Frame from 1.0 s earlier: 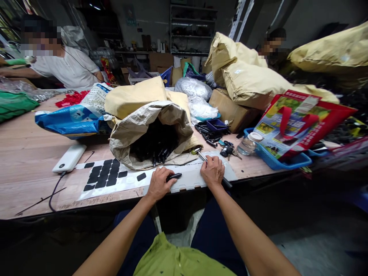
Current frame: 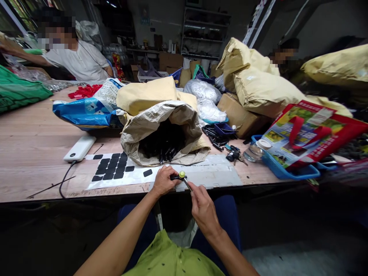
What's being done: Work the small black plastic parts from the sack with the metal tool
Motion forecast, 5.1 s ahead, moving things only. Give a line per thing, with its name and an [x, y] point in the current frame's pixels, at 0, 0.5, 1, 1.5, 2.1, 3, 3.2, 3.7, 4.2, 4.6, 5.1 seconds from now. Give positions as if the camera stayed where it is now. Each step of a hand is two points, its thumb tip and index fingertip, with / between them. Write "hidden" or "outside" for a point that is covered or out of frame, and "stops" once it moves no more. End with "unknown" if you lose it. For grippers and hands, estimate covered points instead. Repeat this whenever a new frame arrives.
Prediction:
small metal hammer with yellow tip: [189, 186] [206, 173] [210, 161] [210, 160] [210, 161] [210, 161] [217, 160] [186, 180] [191, 180] [210, 164] [209, 161]
left hand: [180, 180]/[178, 177] [180, 181]/[178, 178] [182, 176]/[180, 176] [180, 212]/[178, 215] [166, 146]/[165, 150] [177, 175]/[176, 172] [176, 175]/[176, 172] [177, 176]/[176, 173] [176, 176]/[176, 172] [176, 178]/[176, 173] [179, 176]/[177, 174]
right hand: [195, 192]/[189, 181] [210, 177]/[206, 168] [211, 164]/[211, 158] [212, 164]/[212, 159] [212, 164]/[212, 159] [212, 164]/[212, 158] [218, 164]/[216, 158] [189, 185]/[184, 174] [194, 184]/[189, 174] [212, 168]/[211, 162] [211, 163]/[211, 159]

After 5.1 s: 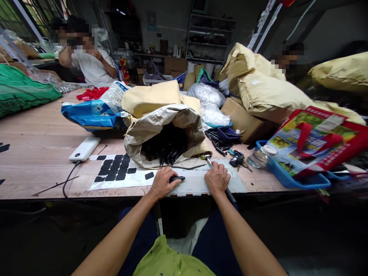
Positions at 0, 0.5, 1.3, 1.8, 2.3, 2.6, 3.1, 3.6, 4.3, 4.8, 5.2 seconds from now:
small metal hammer with yellow tip: [211, 166] [211, 165] [212, 166] [212, 166] [200, 180] [191, 187] [193, 189] [213, 168] [212, 165] stops
small black plastic part: hidden hidden [156, 163] [179, 179] [179, 179] [178, 179] [178, 179] [179, 179] [189, 226] hidden hidden
left hand: [180, 180]/[178, 178] [184, 219]/[183, 214] [157, 166]/[155, 164] [178, 181]/[179, 177] [181, 182]/[179, 178] [180, 181]/[179, 177] [180, 181]/[180, 177] [181, 181]/[180, 178] [190, 228]/[189, 227] [182, 170]/[181, 175] [170, 153]/[168, 152]
right hand: [213, 168]/[213, 163] [212, 169]/[213, 163] [212, 168]/[213, 164] [213, 169]/[213, 164] [203, 183]/[199, 176] [193, 193]/[189, 181] [197, 193]/[191, 183] [215, 170]/[212, 164] stops

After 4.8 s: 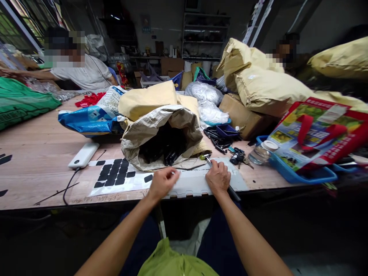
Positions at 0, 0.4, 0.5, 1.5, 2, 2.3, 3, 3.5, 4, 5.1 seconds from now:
small metal hammer with yellow tip: [211, 165] [212, 164] [211, 165] [193, 184] [190, 186] [209, 170] [212, 165] [213, 164] [213, 165] [190, 186]
small black plastic part: hidden hidden hidden [178, 180] [177, 181] [178, 181] [187, 221] hidden hidden hidden
small black plastic part: hidden hidden hidden hidden hidden hidden hidden [172, 157] [177, 178] [176, 179]
left hand: [179, 172]/[179, 176] [168, 155]/[167, 154] [164, 156]/[163, 155] [178, 183]/[178, 179] [177, 183]/[178, 179] [178, 184]/[177, 179] [188, 224]/[189, 219] [174, 157]/[174, 156] [176, 179]/[176, 176] [177, 182]/[178, 177]
right hand: [213, 167]/[212, 161] [213, 168]/[212, 161] [213, 168]/[212, 162] [197, 188]/[192, 177] [195, 191]/[189, 180] [212, 173]/[208, 165] [214, 167]/[213, 160] [215, 167]/[213, 161] [214, 167]/[213, 161] [193, 191]/[187, 181]

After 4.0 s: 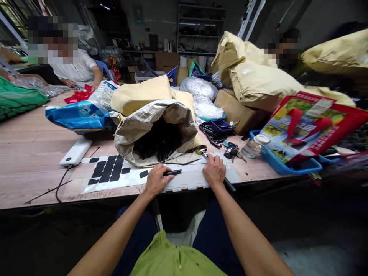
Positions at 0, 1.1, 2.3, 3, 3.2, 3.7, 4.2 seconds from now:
small metal hammer with yellow tip: [208, 159] [184, 180] [208, 158] stops
small black plastic part: [173, 172] [172, 174] [184, 214] hidden hidden hidden hidden
left hand: [171, 173]/[171, 171] [172, 176]/[174, 171] [182, 214]/[183, 217] [162, 161]/[163, 165] [161, 155]/[158, 158] [175, 176]/[174, 174] [176, 177]/[174, 174]
right hand: [209, 161]/[208, 155] [187, 184]/[182, 174] [210, 160]/[210, 156] stops

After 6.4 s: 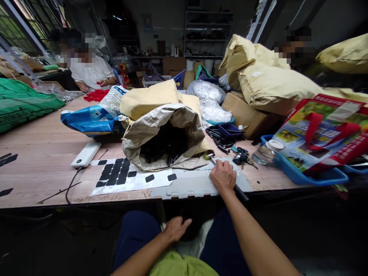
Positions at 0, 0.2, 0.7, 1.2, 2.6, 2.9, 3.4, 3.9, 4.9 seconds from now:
small metal hammer with yellow tip: [215, 163] [215, 164] [216, 164] [215, 164] [194, 187] [212, 169] [214, 165] stops
small black plastic part: hidden hidden hidden [181, 178] [179, 179] [180, 180] [182, 179] [182, 230] hidden
left hand: [189, 220]/[185, 226] [195, 220]/[197, 214] [151, 159]/[147, 154] [180, 181]/[183, 171] [182, 182]/[182, 177] [181, 183]/[182, 176] [185, 181]/[185, 178] [185, 232]/[184, 233] [166, 166]/[162, 168]
right hand: [216, 166]/[217, 162] [217, 166]/[217, 162] [217, 167]/[217, 163] [217, 167]/[217, 164] [198, 190]/[192, 179] [216, 173]/[212, 165] [215, 167]/[215, 161] stops

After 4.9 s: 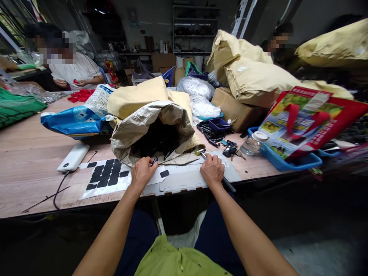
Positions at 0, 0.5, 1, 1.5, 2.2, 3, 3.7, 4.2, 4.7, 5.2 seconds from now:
small metal hammer with yellow tip: [206, 159] [205, 158] [181, 179] [184, 177] [202, 163] [201, 161] stops
small black plastic part: [154, 161] [172, 175] [171, 175] [171, 174] [171, 176] [172, 176] [179, 215] hidden hidden hidden
small black plastic part: hidden hidden hidden hidden hidden hidden hidden hidden [164, 161] [172, 175]
left hand: [158, 162]/[155, 164] [174, 177]/[171, 175] [174, 177]/[171, 174] [174, 177]/[172, 174] [171, 180]/[172, 172] [173, 179]/[173, 174] [184, 215]/[183, 214] [175, 163]/[175, 165] [167, 163]/[164, 162] [173, 177]/[172, 175]
right hand: [207, 160]/[206, 155] [207, 160]/[207, 155] [184, 181]/[179, 172] [187, 181]/[182, 172] [203, 166]/[202, 160] [201, 162]/[202, 158] stops

